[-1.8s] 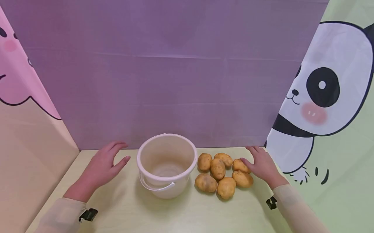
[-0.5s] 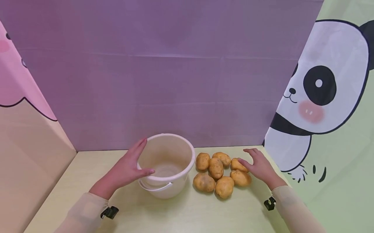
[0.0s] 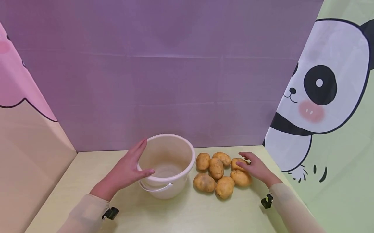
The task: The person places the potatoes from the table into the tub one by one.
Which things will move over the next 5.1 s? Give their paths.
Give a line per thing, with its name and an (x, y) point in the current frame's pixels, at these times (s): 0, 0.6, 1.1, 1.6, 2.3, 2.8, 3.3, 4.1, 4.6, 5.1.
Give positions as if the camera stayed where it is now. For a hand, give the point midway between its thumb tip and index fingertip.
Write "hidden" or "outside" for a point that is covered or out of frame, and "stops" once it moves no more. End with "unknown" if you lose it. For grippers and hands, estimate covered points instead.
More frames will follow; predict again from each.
small yellow potato: (238, 164) (239, 164) (240, 159) (231, 149) (205, 140) (183, 141) (167, 143) (161, 146) (162, 173) (162, 173)
right hand: (231, 156) (228, 160) (229, 154) (220, 145) (193, 138) (171, 140) (156, 142) (150, 145) (164, 137) (203, 148)

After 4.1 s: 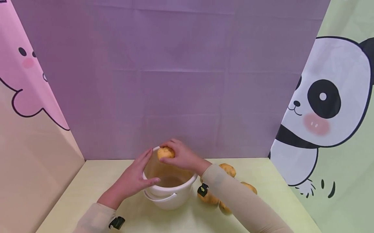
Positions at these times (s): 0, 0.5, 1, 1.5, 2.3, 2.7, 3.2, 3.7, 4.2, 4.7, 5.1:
small yellow potato: (166, 154) (166, 181) stops
oval yellow potato: (249, 189) (249, 189) (249, 189) (249, 189) (245, 190) (244, 190) (246, 185) (239, 170) (224, 161) (207, 154) (194, 155)
right hand: (156, 153) (169, 146) (207, 157) (229, 172) (233, 184) (232, 186) (233, 181) (227, 167) (212, 159) (195, 154) (182, 155)

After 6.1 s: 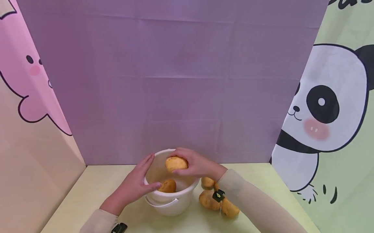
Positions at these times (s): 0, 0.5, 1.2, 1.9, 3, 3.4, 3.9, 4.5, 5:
oval yellow potato: (176, 164) (171, 168) (171, 169) (168, 186) stops
right hand: (166, 164) (161, 167) (161, 167) (176, 162) (217, 185) (220, 191) (220, 195) (219, 201) (219, 206)

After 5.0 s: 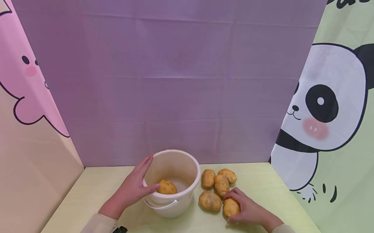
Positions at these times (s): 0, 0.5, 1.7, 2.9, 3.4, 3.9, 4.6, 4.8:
round yellow potato: (231, 208) (232, 206) (222, 171) (196, 159) (186, 161) (184, 162) (182, 182) (182, 182)
right hand: (218, 207) (219, 205) (209, 171) (184, 160) (175, 161) (172, 162) (177, 159) (184, 159)

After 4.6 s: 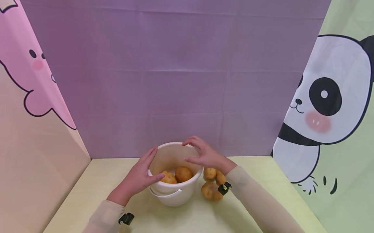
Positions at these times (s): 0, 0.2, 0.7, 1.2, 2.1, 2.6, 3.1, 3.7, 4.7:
potato with a dark patch: (212, 191) (212, 191) (212, 191) (212, 191) (212, 191) (212, 191) (210, 194) (211, 194) (214, 178)
right hand: (179, 152) (186, 152) (199, 160) (203, 166) (200, 182) (199, 187) (198, 193) (198, 192) (201, 177)

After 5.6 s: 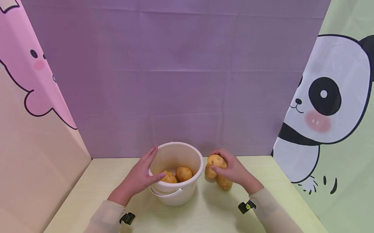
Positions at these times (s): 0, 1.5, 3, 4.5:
potato with a dark patch: (217, 162) (190, 155) (179, 162) (179, 178)
right hand: (204, 161) (178, 156) (168, 163) (186, 158)

